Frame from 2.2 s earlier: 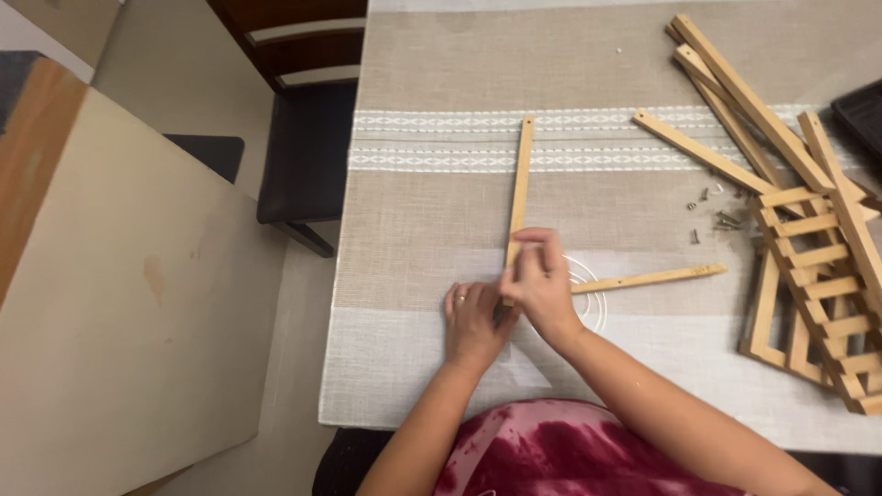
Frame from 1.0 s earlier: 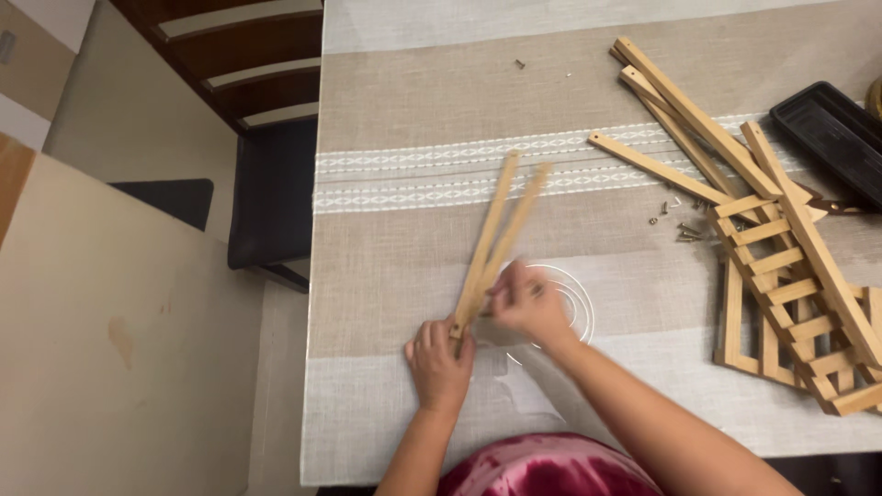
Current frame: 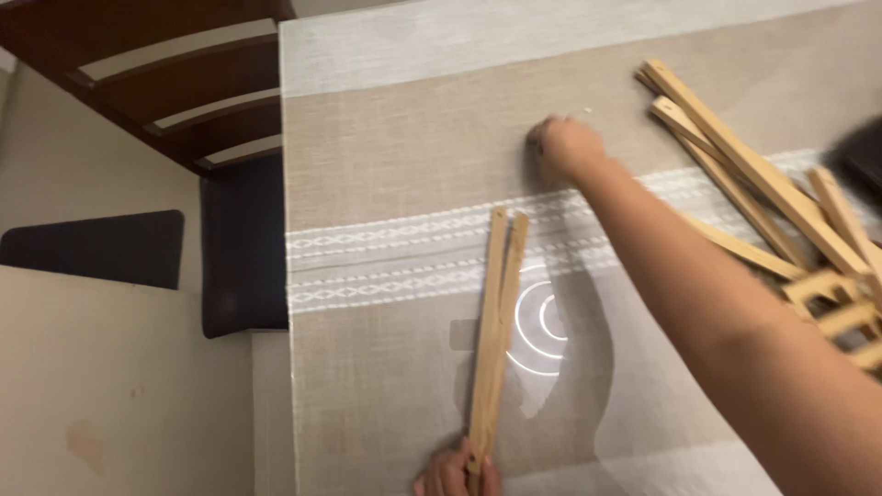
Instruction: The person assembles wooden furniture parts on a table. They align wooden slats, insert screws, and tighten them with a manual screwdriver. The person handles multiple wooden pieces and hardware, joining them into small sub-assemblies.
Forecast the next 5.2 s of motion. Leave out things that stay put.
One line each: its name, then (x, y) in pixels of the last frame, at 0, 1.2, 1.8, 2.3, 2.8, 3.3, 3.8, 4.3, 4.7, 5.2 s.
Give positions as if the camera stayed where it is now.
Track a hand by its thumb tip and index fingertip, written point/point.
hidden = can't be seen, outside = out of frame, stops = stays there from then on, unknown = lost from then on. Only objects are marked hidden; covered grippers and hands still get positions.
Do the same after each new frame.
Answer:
pair of joined wooden slats: (495, 342) (515, 248) (514, 246) (515, 244) (526, 251) stops
black screwdriver: (537, 141) (510, 316) (511, 316) (504, 315) (488, 325) (481, 330) (477, 339) (470, 340) (469, 363) (469, 344)
left hand: (483, 452)/(464, 448) (483, 339)/(473, 311) (482, 336)/(473, 311) (481, 338)/(475, 307) (484, 340)/(475, 318) (486, 341)/(477, 314) (485, 343)/(477, 322) (483, 345)/(473, 331) (481, 343)/(472, 322) (483, 346)/(472, 320)
right hand: (547, 158)/(531, 143) (487, 295)/(495, 310) (500, 287)/(511, 306) (493, 286)/(489, 309) (479, 290)/(482, 304) (492, 289)/(487, 301) (467, 300)/(495, 332) (444, 338)/(470, 324) (465, 389)/(457, 363) (476, 353)/(464, 329)

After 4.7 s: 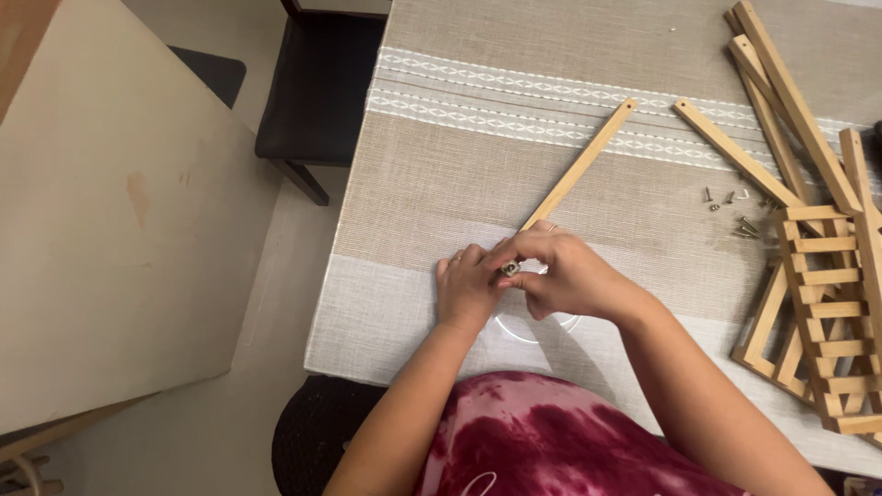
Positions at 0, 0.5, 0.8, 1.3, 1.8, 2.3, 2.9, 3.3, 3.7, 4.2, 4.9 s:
pair of joined wooden slats: (565, 185) (565, 184) (563, 186) (568, 189) (559, 192) (563, 195) (561, 192) (560, 194) (555, 199) stops
black screwdriver: (509, 269) (513, 249) (518, 252) (528, 253) (527, 259) (536, 266) (519, 267) (527, 253) (529, 261) (521, 276) (525, 277)
left hand: (508, 270)/(503, 248) (511, 272)/(504, 245) (512, 270)/(507, 240) (516, 270)/(510, 241) (514, 270)/(500, 262) (511, 274)/(501, 265) (509, 277)/(498, 268) (515, 278)/(502, 267) (511, 279)/(502, 266) (513, 289)/(506, 263) (519, 292)/(509, 265)
right hand: (502, 292)/(497, 269) (519, 258)/(509, 234) (510, 257)/(515, 237) (531, 247)/(532, 227) (516, 264)/(524, 249) (528, 273)/(523, 257) (520, 274)/(510, 263) (514, 263)/(515, 239) (512, 264)/(518, 248) (521, 279)/(512, 259) (525, 274)/(520, 258)

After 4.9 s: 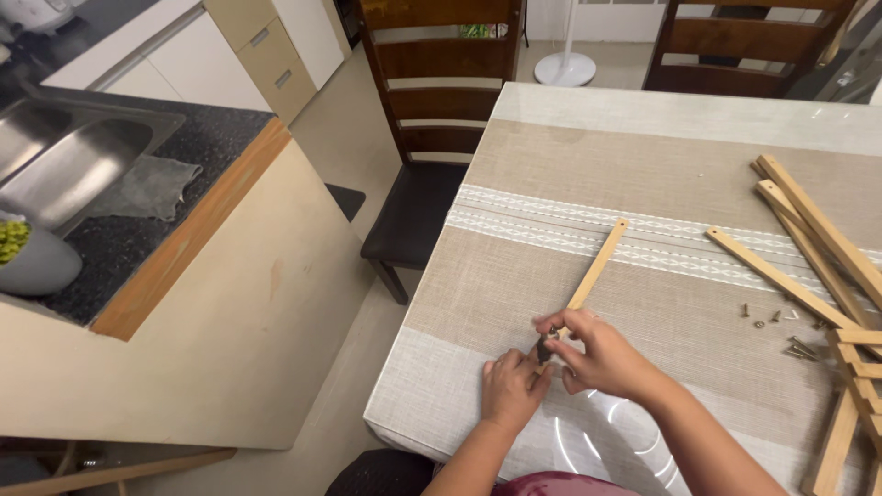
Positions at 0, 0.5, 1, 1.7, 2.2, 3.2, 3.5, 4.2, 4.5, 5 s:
pair of joined wooden slats: (580, 295) (579, 290) (563, 293) stops
black screwdriver: (546, 346) (548, 348) (557, 358) (561, 360) (559, 361) (559, 355) stops
left hand: (551, 372)/(541, 346) (552, 377)/(540, 372) (561, 389)/(540, 332) (562, 387)/(553, 350) (565, 386)/(553, 351) (565, 385)/(552, 355) (564, 386)/(553, 351) (566, 386)/(552, 354) (572, 387)/(555, 360) (565, 383)/(547, 353)
right hand: (546, 343)/(542, 329) (552, 346)/(545, 336) (561, 360)/(553, 345) (565, 360)/(560, 347) (562, 365)/(560, 347) (560, 359)/(558, 338) (561, 360)/(563, 344) (563, 361)/(557, 343) (576, 364)/(562, 348) (558, 358)/(554, 335)

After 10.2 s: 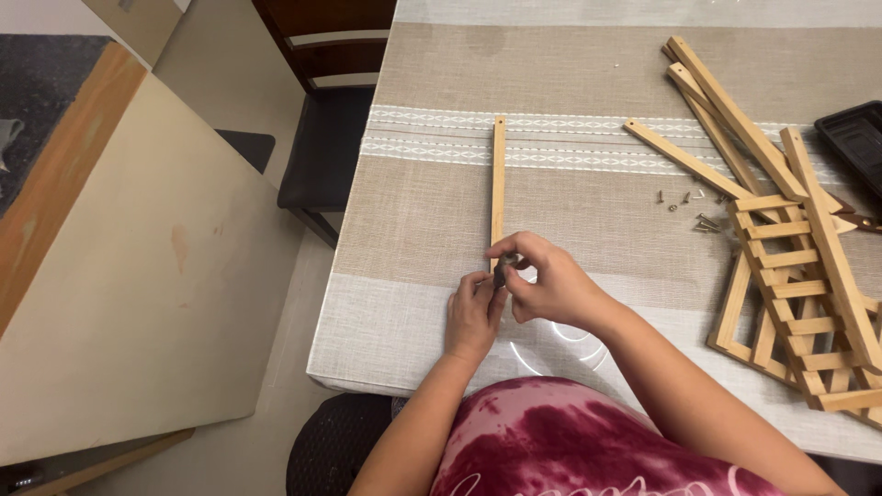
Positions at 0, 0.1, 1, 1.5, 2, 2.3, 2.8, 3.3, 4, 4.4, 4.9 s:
black screwdriver: (502, 270) (503, 272) (490, 265) (495, 265) (501, 266) (504, 264) (505, 262) (508, 264) (504, 267) (523, 258) (550, 213)
right hand: (504, 278)/(495, 261) (504, 274)/(496, 259) (496, 279)/(492, 259) (498, 276)/(493, 251) (500, 273)/(491, 251) (495, 280)/(488, 255) (498, 273)/(490, 251) (494, 279)/(494, 262) (500, 267)/(503, 249) (502, 269)/(499, 245) (530, 232)/(534, 197)

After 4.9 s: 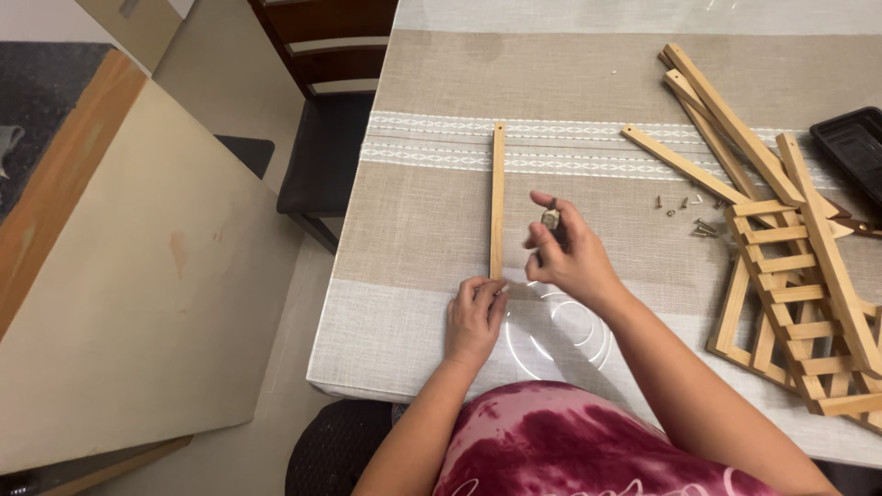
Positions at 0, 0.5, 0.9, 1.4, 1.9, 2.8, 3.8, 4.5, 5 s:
black screwdriver: (547, 225) (544, 253) (549, 260) stops
small metal screw: hidden (496, 292) (496, 292) hidden hidden hidden (520, 263) (657, 239) (672, 236)
left hand: (504, 298)/(501, 284) (506, 299)/(502, 283) (504, 300)/(495, 280) (503, 308)/(493, 277) (504, 308)/(490, 279) (500, 306)/(480, 263) (509, 305)/(488, 272) (506, 307)/(493, 282) (510, 310)/(488, 279)
right hand: (528, 238)/(532, 203) (535, 268)/(541, 236) (508, 278)/(509, 267) (495, 298)/(503, 289) (498, 304)/(497, 291) (494, 298)/(493, 285) (520, 268)/(523, 263) (655, 246)/(656, 238) (523, 262)/(524, 238)

